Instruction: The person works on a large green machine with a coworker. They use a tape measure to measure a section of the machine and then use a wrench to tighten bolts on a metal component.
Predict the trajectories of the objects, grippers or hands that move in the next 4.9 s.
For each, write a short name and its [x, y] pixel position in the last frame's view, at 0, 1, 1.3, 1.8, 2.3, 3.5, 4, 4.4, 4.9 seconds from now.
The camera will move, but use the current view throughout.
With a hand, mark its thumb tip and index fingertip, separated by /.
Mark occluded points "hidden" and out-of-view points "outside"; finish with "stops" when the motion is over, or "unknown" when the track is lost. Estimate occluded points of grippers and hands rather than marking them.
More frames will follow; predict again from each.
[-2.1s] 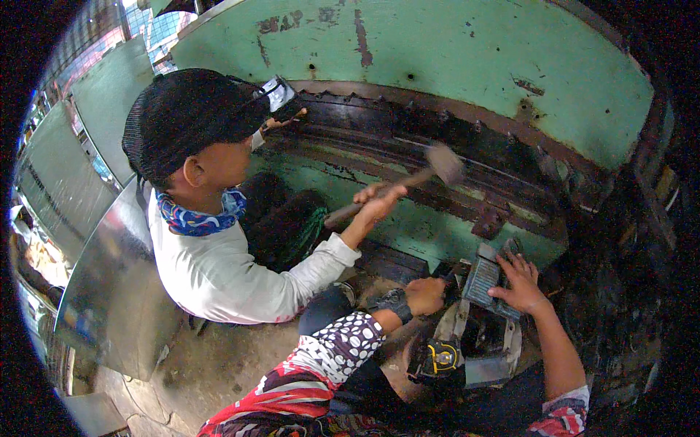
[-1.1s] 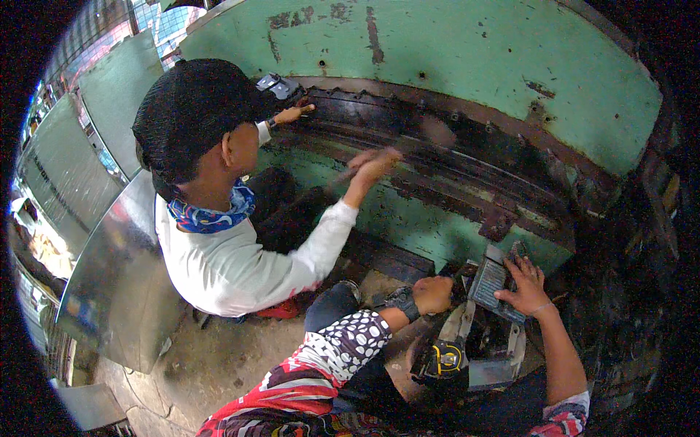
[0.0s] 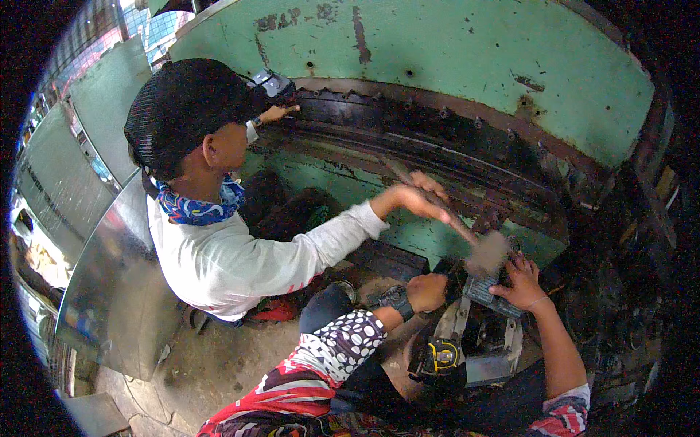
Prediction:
L-shaped hex key wrench: hidden hidden [434, 254] [391, 245] [396, 250] [364, 238] [386, 228] [553, 249] [492, 229]
long dark steel die plate: [390, 261] [390, 261] [390, 261] [390, 261] hidden [406, 265] [494, 255] [666, 320] [642, 278]
left hand: [438, 294]/[436, 289] [443, 293]/[438, 288] [435, 262]/[427, 258] [400, 246]/[398, 248] [400, 253]/[401, 256] [376, 237]/[376, 243] [423, 259]/[403, 234] [572, 292]/[565, 268] [507, 235]/[496, 237]
right hand: [489, 293]/[502, 256] [492, 291]/[503, 254] [489, 278]/[492, 256] [436, 266]/[433, 258] [449, 292]/[450, 289] [441, 263]/[440, 261] [511, 228]/[514, 215] [588, 311]/[596, 289] [624, 289]/[628, 287]

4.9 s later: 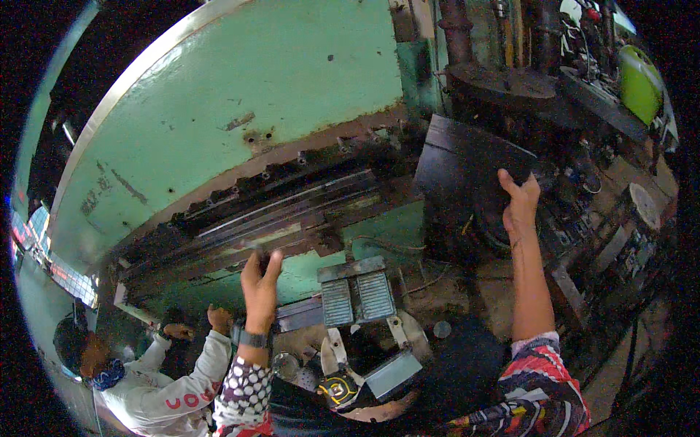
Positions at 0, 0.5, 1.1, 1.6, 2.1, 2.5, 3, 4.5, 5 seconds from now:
L-shaped hex key wrench: [262, 258] [259, 293] [267, 287] [275, 282] [279, 278] [269, 288] [274, 299] [256, 306] [263, 306]
long dark steel die plate: [470, 169] [447, 136] [444, 133] [438, 132] [399, 141] [352, 165] [333, 192] [190, 236] [192, 234]
left hand: [280, 251]/[278, 257] [271, 293]/[266, 297] [275, 287]/[273, 299] [282, 285]/[281, 299] [287, 281]/[288, 296] [278, 288]/[280, 301] [281, 297]/[284, 310] [260, 307]/[273, 318] [266, 308]/[278, 321]
right hand: [499, 174]/[511, 162] [469, 141]/[477, 129] [470, 135]/[477, 120] [467, 130]/[475, 116] [425, 126]/[426, 108] [388, 151]/[391, 138] [377, 169]/[380, 154] [228, 196]/[238, 184] [227, 203]/[235, 185]

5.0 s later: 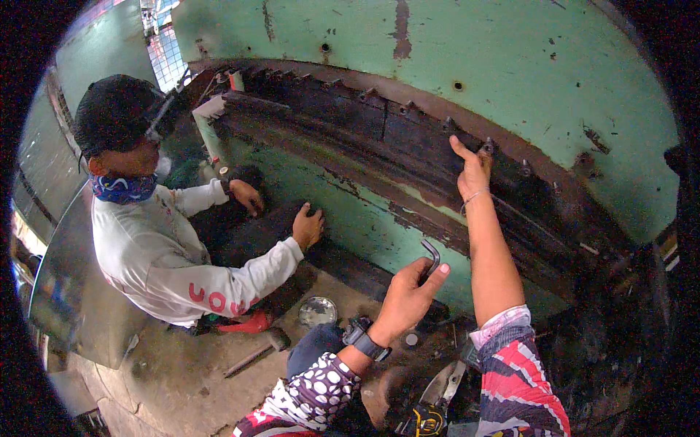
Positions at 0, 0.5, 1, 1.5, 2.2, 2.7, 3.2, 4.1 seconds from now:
L-shaped hex key wrench: [432, 260] [438, 261] [392, 244] [415, 284] hidden hidden [399, 308] [562, 274]
long dark steel die plate: [424, 140] [432, 138] hidden hidden hidden hidden [503, 169] [503, 169]
short dark steel die segment: hidden hidden hidden hidden [466, 311] [421, 314] [448, 305] [593, 235]
left hand: [443, 266]/[430, 281] [451, 268]/[437, 285] [409, 250]/[404, 265] [426, 290]/[418, 290] [447, 359]/[473, 371] [420, 295]/[423, 302] [410, 307]/[408, 307] [607, 209]/[590, 219]
right hand: [451, 140]/[461, 131] [452, 136]/[466, 130] [455, 181]/[464, 168] [498, 311]/[500, 299] [556, 350]/[559, 342] [559, 349]/[561, 344] [545, 340]/[545, 334] [531, 291]/[479, 293]

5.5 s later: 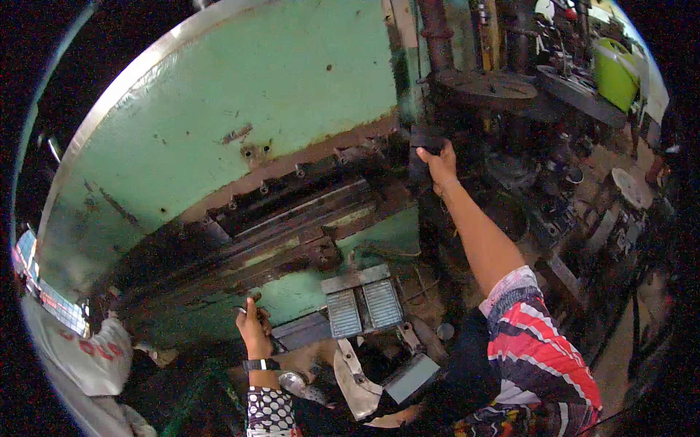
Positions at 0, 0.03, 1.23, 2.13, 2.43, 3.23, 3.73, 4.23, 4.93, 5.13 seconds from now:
L-shaped hex key wrench: [245, 312] [247, 312] [257, 307] [268, 299] [269, 299] [273, 298] [268, 293] [274, 297] [267, 298] [276, 292]
short dark steel die segment: [427, 154] [425, 155] [389, 157] [324, 201] [313, 206] [308, 201] [297, 200] [295, 200] [294, 200] [312, 187]
left hand: [247, 295]/[256, 297] [251, 296]/[259, 298] [262, 292]/[273, 296] [274, 290]/[289, 293] [275, 290]/[289, 292] [277, 287]/[292, 288] [273, 282]/[287, 285] [279, 288]/[293, 289] [273, 288]/[287, 290] [283, 283]/[296, 284]
right hand: [418, 152]/[432, 141] [417, 151]/[431, 139] [385, 148]/[397, 135] [317, 192]/[332, 174] [301, 198]/[315, 183] [295, 207]/[316, 186] [301, 206]/[313, 185] [297, 210]/[314, 186] [295, 208]/[313, 189] [317, 201]/[334, 182]

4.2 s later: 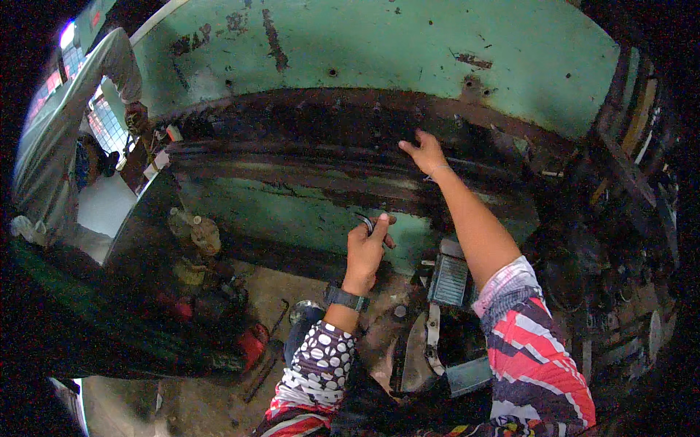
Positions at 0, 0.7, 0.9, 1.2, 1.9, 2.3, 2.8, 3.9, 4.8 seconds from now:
left hand: [383, 215]/[392, 222] [371, 214]/[380, 222] [393, 211]/[399, 218] [390, 215]/[401, 224] [464, 313]/[521, 321] [450, 393]/[508, 413] [452, 387]/[512, 413] [434, 346]/[506, 391] [382, 320]/[473, 380]
right hand: [399, 144]/[418, 129] [396, 142]/[413, 132] [421, 143]/[438, 133] [428, 240]/[427, 204] [511, 224]/[499, 222] [503, 248]/[492, 245] [511, 242]/[501, 239] [506, 228]/[494, 224] [500, 229]/[496, 229]

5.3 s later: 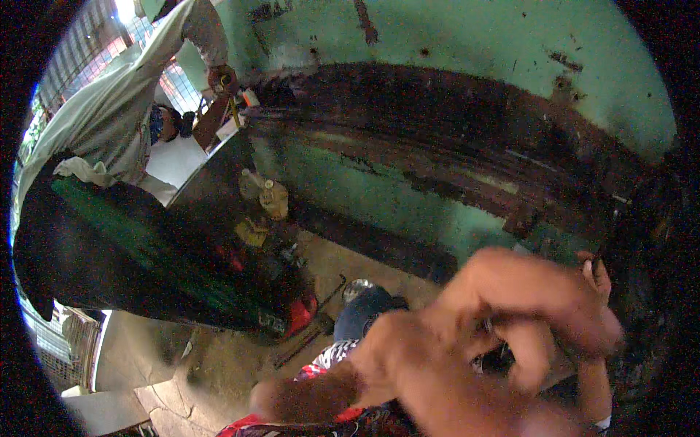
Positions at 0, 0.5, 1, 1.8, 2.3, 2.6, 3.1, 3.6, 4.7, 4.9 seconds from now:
L-shaped hex key wrench: hidden [603, 227] [607, 237] [582, 250] [564, 282] [512, 326] hidden hidden hidden hidden
yellow and black tape measure: hidden hidden hidden hidden hidden hidden hidden hidden [546, 238] [552, 262]
left hand: [449, 327]/[566, 408] [495, 216]/[495, 211] [497, 243]/[494, 231] [468, 205]/[469, 200] [267, 261]/[287, 232] [218, 265]/[234, 230] [205, 274]/[222, 242] [267, 242]/[298, 213] [538, 236]/[534, 238] [544, 252]/[538, 248]
right hand: [588, 262]/[586, 257] [587, 256]/[583, 250] [590, 262]/[586, 252] [576, 269]/[576, 260] [577, 302]/[580, 295] [525, 335]/[529, 325] [595, 230]/[595, 224] [590, 227]/[598, 220] [544, 251]/[547, 221] [542, 284]/[551, 228]

